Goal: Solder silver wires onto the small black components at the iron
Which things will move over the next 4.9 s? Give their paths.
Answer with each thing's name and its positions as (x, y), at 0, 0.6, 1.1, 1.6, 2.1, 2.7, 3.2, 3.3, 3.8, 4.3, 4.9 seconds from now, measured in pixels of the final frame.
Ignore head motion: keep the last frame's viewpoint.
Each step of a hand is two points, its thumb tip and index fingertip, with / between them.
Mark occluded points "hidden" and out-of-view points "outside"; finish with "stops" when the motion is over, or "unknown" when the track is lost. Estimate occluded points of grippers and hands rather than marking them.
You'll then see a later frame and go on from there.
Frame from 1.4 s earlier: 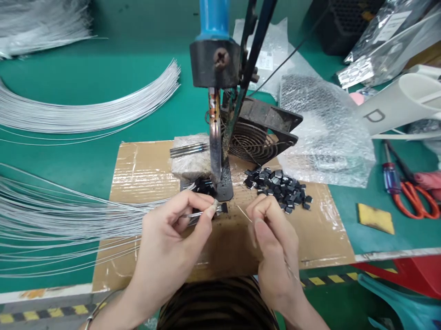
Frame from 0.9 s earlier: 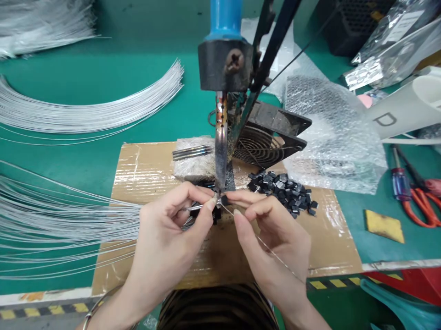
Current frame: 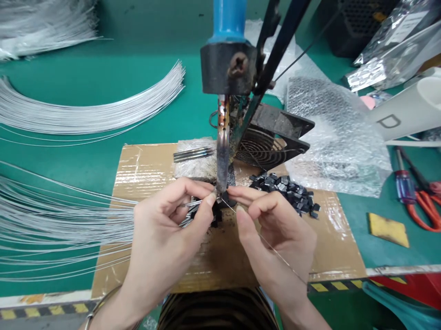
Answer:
thin solder wire: (263, 240) (263, 240) (262, 242) (262, 244) (262, 245) (262, 245) (261, 246) (261, 246) (260, 247) stops
small bunch of silver wires: (103, 196) (100, 196) (99, 196) (98, 197) (96, 196) stops
right hand: (237, 210)/(247, 226) (236, 210)/(246, 225) (236, 213)/(246, 228) (235, 212)/(241, 228) (235, 214)/(241, 227) (233, 215)/(239, 226) (234, 213)/(236, 224) (232, 215)/(235, 225) (232, 215)/(235, 222) stops

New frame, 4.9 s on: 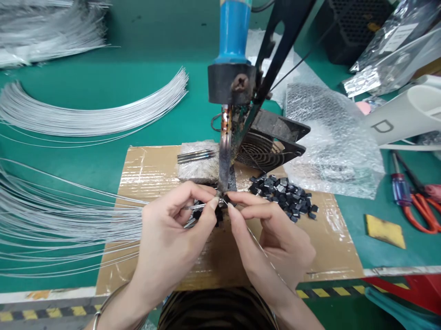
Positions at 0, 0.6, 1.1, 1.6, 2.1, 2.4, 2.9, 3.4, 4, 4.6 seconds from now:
thin solder wire: (260, 247) (260, 247) (261, 248) (260, 247) (264, 243) (344, 226) (325, 239) (317, 228) (311, 230) (262, 258)
small bunch of silver wires: (106, 194) (104, 195) (104, 195) (105, 195) (103, 196) (96, 207) hidden hidden hidden hidden
small black component: (226, 199) (226, 199) (226, 199) (226, 198) (226, 200) (205, 195) hidden hidden hidden hidden
small bunch of silver wires: hidden hidden hidden hidden hidden hidden hidden (92, 140) (48, 157) (86, 224)
left hand: (215, 201)/(220, 208) (215, 202)/(220, 209) (215, 201)/(220, 209) (215, 201)/(219, 209) (215, 203)/(217, 211) (191, 219)/(199, 214) (170, 196)/(171, 191) (152, 125)/(148, 126) (107, 142)/(111, 151) (161, 237)/(155, 251)
right hand: (232, 214)/(235, 219) (232, 215)/(234, 218) (231, 215)/(233, 219) (231, 214)/(233, 217) (240, 211)/(246, 215) (362, 211)/(314, 198) (341, 214)/(291, 206) (333, 211)/(292, 211) (321, 213)/(287, 214) (224, 247)/(229, 265)

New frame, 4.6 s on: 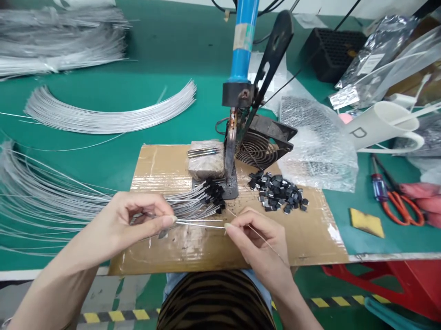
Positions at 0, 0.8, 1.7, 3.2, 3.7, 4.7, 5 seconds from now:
thin solder wire: (258, 234) (256, 238) (262, 228) (268, 225) (265, 228) stops
small bunch of silver wires: (117, 198) (124, 191) (139, 189) stops
left hand: (173, 217)/(167, 230) (206, 227)/(211, 226) (220, 213)/(217, 225) (219, 217)/(219, 226) (219, 216)/(219, 224) (222, 216)/(223, 220) (223, 217)/(223, 222)
right hand: (227, 225)/(231, 241) (224, 226)/(228, 240) (233, 214)/(225, 210) (236, 213)/(231, 221) (237, 214)/(231, 222) (234, 216)/(230, 216) (234, 216)/(230, 217)

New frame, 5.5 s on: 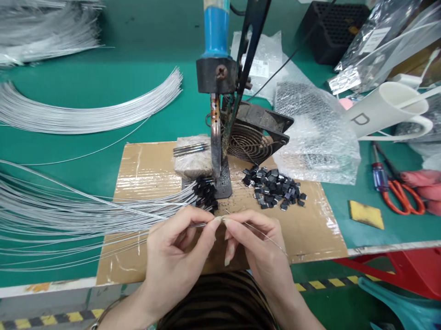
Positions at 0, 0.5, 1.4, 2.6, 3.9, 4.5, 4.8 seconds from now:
thin solder wire: (262, 233) (265, 229) (264, 232) (315, 224) (288, 231) (270, 231) (269, 230)
small bunch of silver wires: (110, 204) (111, 201) (112, 202) (121, 208) (117, 206) (123, 205) (124, 204)
small black component: hidden hidden hidden hidden (248, 217) (228, 218) (228, 218)
left hand: (213, 223)/(214, 230) (214, 228)/(215, 239) (214, 227)/(214, 236) (211, 219)/(211, 219) (213, 219)/(213, 223) (218, 219)/(218, 227) (217, 219)/(217, 227)
right hand: (227, 223)/(224, 226) (230, 226)/(229, 233) (230, 223)/(225, 231) (310, 211)/(287, 210) (248, 212)/(250, 214) (230, 210)/(230, 214) (229, 209)/(228, 213)

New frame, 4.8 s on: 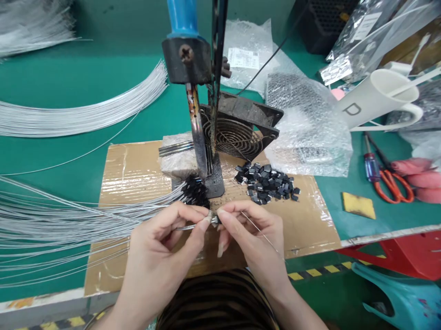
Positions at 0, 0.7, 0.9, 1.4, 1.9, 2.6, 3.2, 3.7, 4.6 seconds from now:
thin solder wire: (260, 230) (245, 221) (251, 236) (246, 224) (246, 219) (246, 220) (246, 221) (245, 227) (243, 227)
small bunch of silver wires: (100, 213) (94, 204) (92, 202) (88, 195) (86, 188) (83, 188) (80, 187) stops
small black component: (218, 219) (216, 207) (214, 201) (209, 189) (207, 183) stops
left hand: (207, 221)/(207, 230) (206, 209)/(205, 217) (204, 205)/(204, 211) (200, 194)/(199, 197) (197, 187)/(198, 192) stops
right hand: (218, 211)/(219, 214) (248, 213)/(241, 216) (237, 213)/(239, 229) (223, 205)/(229, 215) (222, 199)/(228, 211) (222, 200)/(228, 211) (222, 199)/(228, 211) (219, 200)/(224, 214) (218, 201)/(222, 214)

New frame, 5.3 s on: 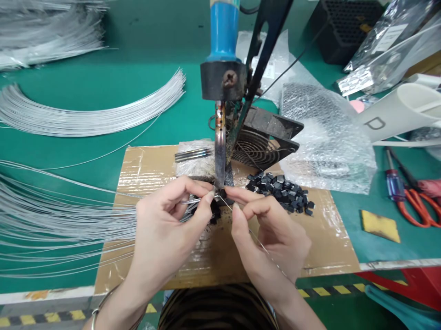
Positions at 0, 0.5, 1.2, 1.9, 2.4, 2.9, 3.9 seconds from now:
right hand: (233, 211)/(238, 225) (235, 210)/(237, 224) (233, 211)/(235, 222) (233, 211)/(234, 220) (230, 213)/(232, 219) stops

